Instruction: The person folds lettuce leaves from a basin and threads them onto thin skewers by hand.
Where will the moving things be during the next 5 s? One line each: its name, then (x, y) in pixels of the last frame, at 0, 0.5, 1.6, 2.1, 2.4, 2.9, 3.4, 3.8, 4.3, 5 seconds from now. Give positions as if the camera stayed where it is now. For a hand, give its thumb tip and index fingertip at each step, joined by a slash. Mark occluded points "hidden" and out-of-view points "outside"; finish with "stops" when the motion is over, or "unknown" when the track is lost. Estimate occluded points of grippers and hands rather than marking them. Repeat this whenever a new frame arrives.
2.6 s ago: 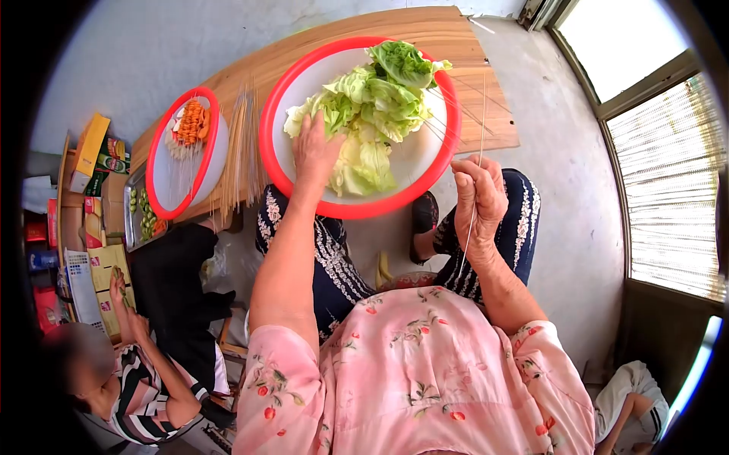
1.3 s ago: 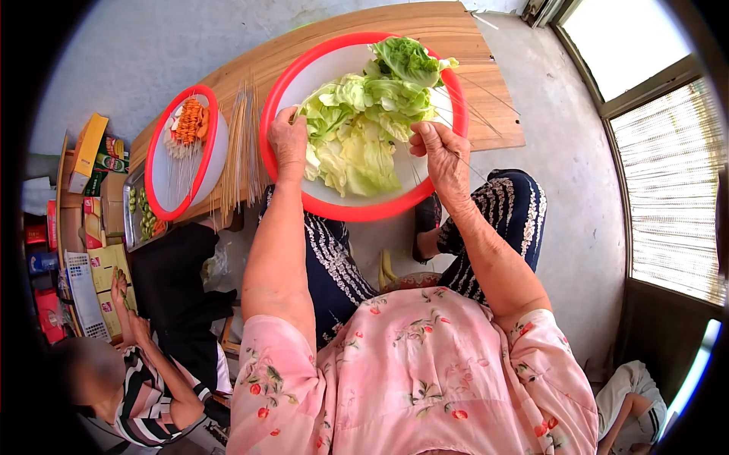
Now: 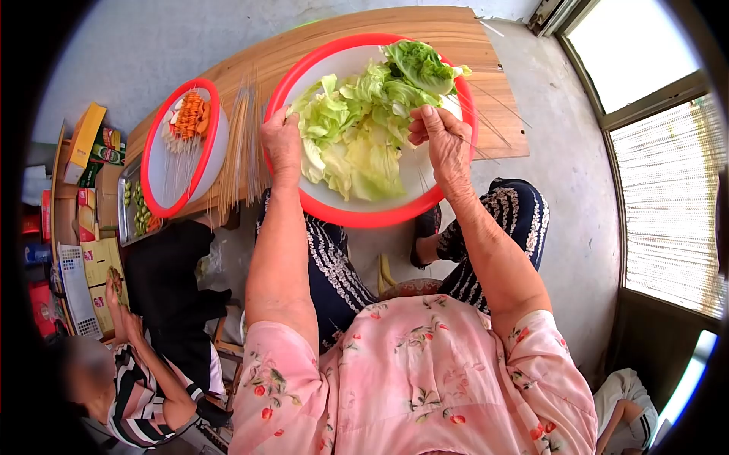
light green lettuce leaf: (320, 110) (299, 107) (311, 114) (313, 113) (317, 112) (301, 111) (314, 141) (341, 155) (349, 178) (350, 185)
thin metal skewer: (453, 136) (450, 142) (424, 147) (417, 147) (404, 154) (400, 150) (361, 155) (436, 174) (419, 199) (411, 204)
left hand: (296, 113)/(292, 103) (292, 121)/(293, 110) (291, 120)/(291, 117) (296, 117)/(298, 114) (304, 113)/(300, 115) (296, 120)/(295, 112) (323, 159)/(317, 141) (321, 169)/(327, 156) (342, 183)/(353, 171) (345, 188)/(356, 187)
right hand: (426, 106)/(413, 115) (416, 114)/(401, 128) (388, 121)/(376, 134) (385, 120)/(372, 139) (371, 129)/(360, 150) (380, 129)/(370, 140) (349, 183)/(347, 149) (412, 153)/(396, 148) (392, 185)/(384, 183) (385, 210)/(392, 199)

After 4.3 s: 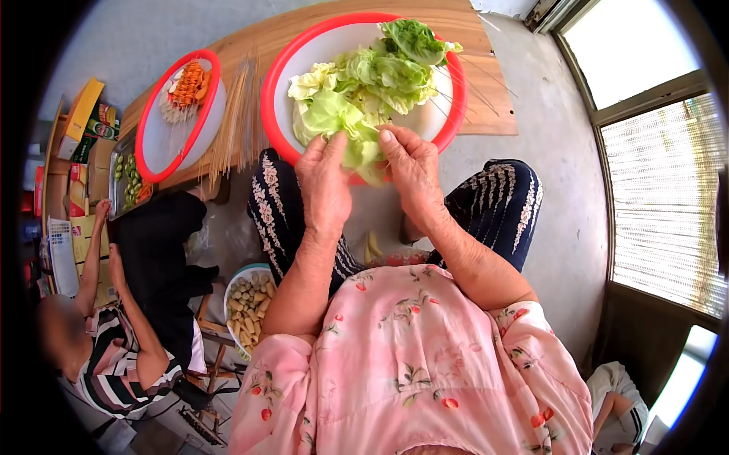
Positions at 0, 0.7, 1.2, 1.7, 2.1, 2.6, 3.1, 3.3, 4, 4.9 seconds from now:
light green lettuce leaf: (342, 129) (343, 133) (348, 144) (349, 148) (339, 150) (340, 148) (337, 157) (338, 161) (334, 159) (348, 156)
thin metal skewer: (408, 151) (400, 155) (442, 143) (393, 150) (387, 157) (395, 156) (394, 164) (405, 166) (388, 158) (386, 148)
left hand: (335, 131)/(346, 123) (338, 134)/(348, 135) (329, 140)/(336, 131) (334, 147)/(349, 141) (339, 144)/(339, 135) (329, 142)/(332, 128) (319, 143)/(334, 130) (316, 143)/(331, 128) (310, 150)/(323, 136) (320, 146)/(340, 136)
right hand: (382, 134)/(374, 136) (374, 160)/(382, 149) (407, 138)/(412, 128) (369, 159)/(374, 152) (365, 167)/(370, 155) (375, 155)/(380, 146) (375, 160)/(375, 153) (384, 161)/(382, 154) (363, 156)/(363, 150) (369, 152)/(368, 153)

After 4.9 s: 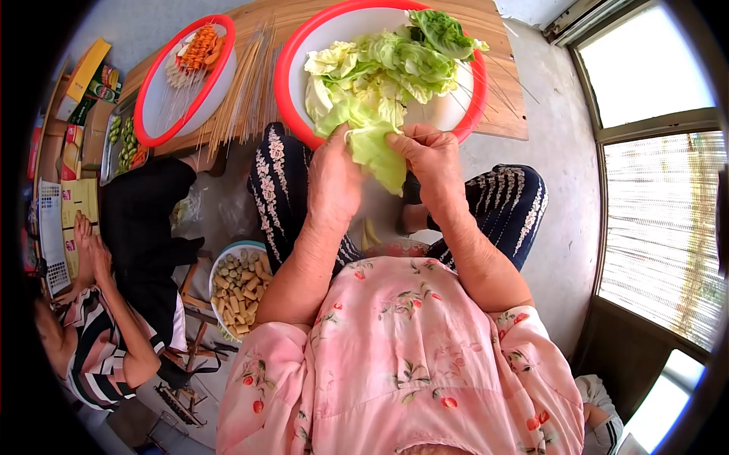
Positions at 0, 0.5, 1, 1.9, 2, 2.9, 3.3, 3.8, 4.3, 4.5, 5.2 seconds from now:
light green lettuce leaf: (367, 138) (361, 136) (351, 130) (304, 114) (305, 114) (298, 113) (296, 109) (299, 112) (306, 113) (310, 116) (335, 126)
thin metal skewer: (408, 134) (409, 136) (423, 155) (452, 163) (452, 163) (441, 177) (437, 183) (441, 186) (437, 187) (440, 190) (433, 177)
left hand: (339, 124)/(359, 115) (360, 133)/(360, 115) (350, 122)/(342, 105) (309, 113)/(301, 97) (313, 115)/(305, 97) (320, 119)/(306, 99) (323, 121)/(310, 96) (323, 123)/(307, 97) (329, 128)/(314, 102) (323, 126)/(312, 106) (302, 120)/(308, 108)
right hand: (390, 136)/(388, 137) (385, 136)/(388, 140) (384, 144)/(385, 147) (499, 148)/(457, 164) (498, 146)/(456, 164) (485, 167)/(444, 177) (470, 183)/(429, 183) (459, 191)/(427, 192) (461, 187)/(424, 182) (453, 188)/(423, 191) (458, 170)/(424, 172)

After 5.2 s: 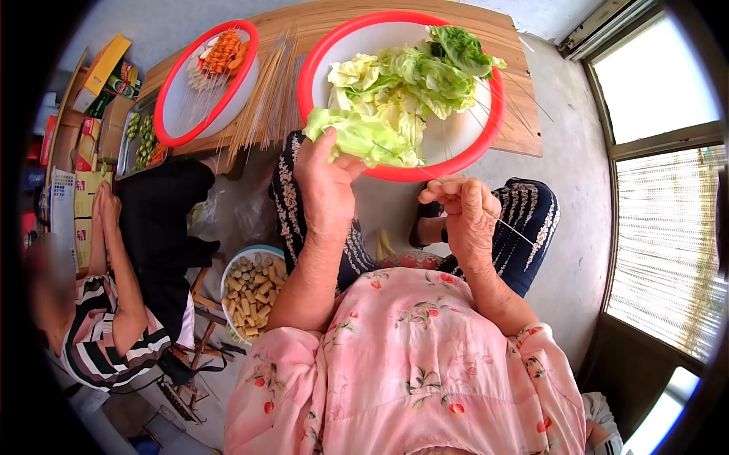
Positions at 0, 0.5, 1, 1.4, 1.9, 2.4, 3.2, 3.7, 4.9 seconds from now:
light green lettuce leaf: (359, 138) (364, 144) (372, 149) (383, 154) (381, 146) (391, 150) (398, 151) (401, 152) (387, 145)
thin metal skewer: (451, 191) (446, 186) (444, 178) (442, 175) (441, 176) (441, 177) (447, 182) (448, 186) (441, 180)
left hand: (328, 131)/(333, 119) (323, 134)/(337, 126) (329, 135)/(345, 130) (340, 137)/(356, 132) (340, 134)/(355, 125) (354, 135)/(362, 120) (365, 141)/(372, 121) (366, 136)/(369, 121) (359, 129)/(361, 115)
right hand: (475, 185)/(442, 186) (475, 179)/(445, 187) (483, 167)/(456, 183) (485, 163)/(460, 179) (484, 167)/(454, 177) (484, 170)/(452, 176) (488, 175)/(457, 183) (489, 182)/(457, 187) (476, 171)/(445, 179)

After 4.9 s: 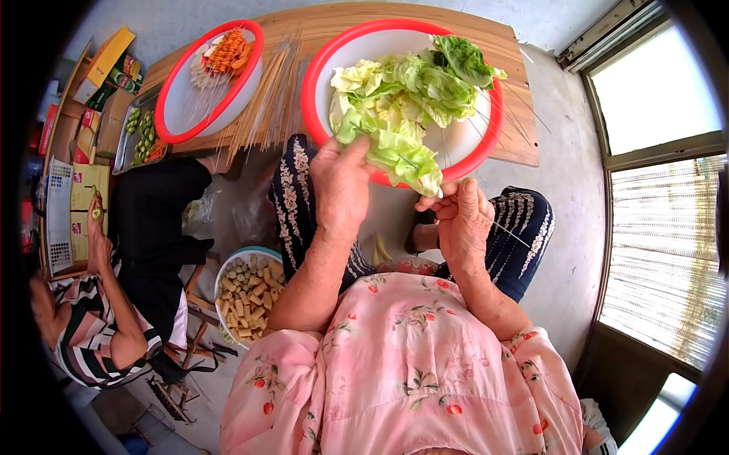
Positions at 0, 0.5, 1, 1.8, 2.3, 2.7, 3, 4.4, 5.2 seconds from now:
light green lettuce leaf: (391, 151) (391, 153) (393, 155) (362, 134) (384, 99) (447, 73) stops
thin metal skewer: (442, 188) (443, 192) (444, 198) (416, 165) (429, 131) (484, 92) (485, 91) hidden hidden
left hand: (364, 135)/(366, 121) (364, 134)/(362, 117) (370, 138)/(350, 120) (338, 120)/(322, 107) (343, 101)/(333, 93) (346, 103)/(342, 96) (345, 105)/(346, 97) (252, 142)/(257, 143) (309, 144)/(306, 136)
right hand: (476, 180)/(445, 186) (475, 186)/(444, 194) (478, 192)/(443, 197) (435, 205)/(439, 189) (460, 163)/(458, 149) (493, 104)/(490, 97) (495, 104)/(497, 100) (423, 158)/(421, 149) (424, 161)/(418, 149)

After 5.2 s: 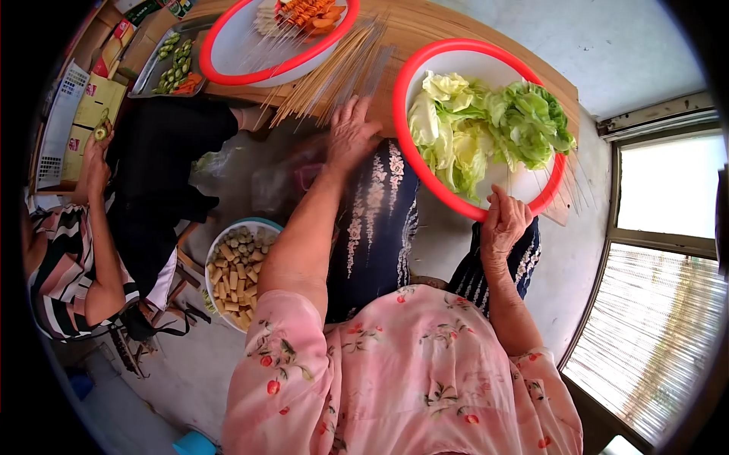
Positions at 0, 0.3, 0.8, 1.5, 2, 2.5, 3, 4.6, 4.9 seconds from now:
thin metal skewer: hidden hidden hidden (361, 112) (466, 195) (539, 215) (546, 214) (519, 214) (520, 211)
left hand: (378, 139)/(378, 130) (383, 142)/(394, 134) (358, 129)/(358, 122) (361, 141)/(359, 130) (448, 200)/(449, 191) (451, 141)/(452, 113) (437, 120)/(440, 111) (451, 82)/(454, 79) (446, 80)/(450, 74)
right hand: (496, 200)/(495, 189) (495, 200)/(495, 188) (495, 199)/(496, 189) (497, 197)/(500, 188) (506, 198)/(494, 183) (538, 215)/(530, 205) (539, 222)/(532, 213) (511, 226)/(503, 218) (509, 226)/(502, 220)

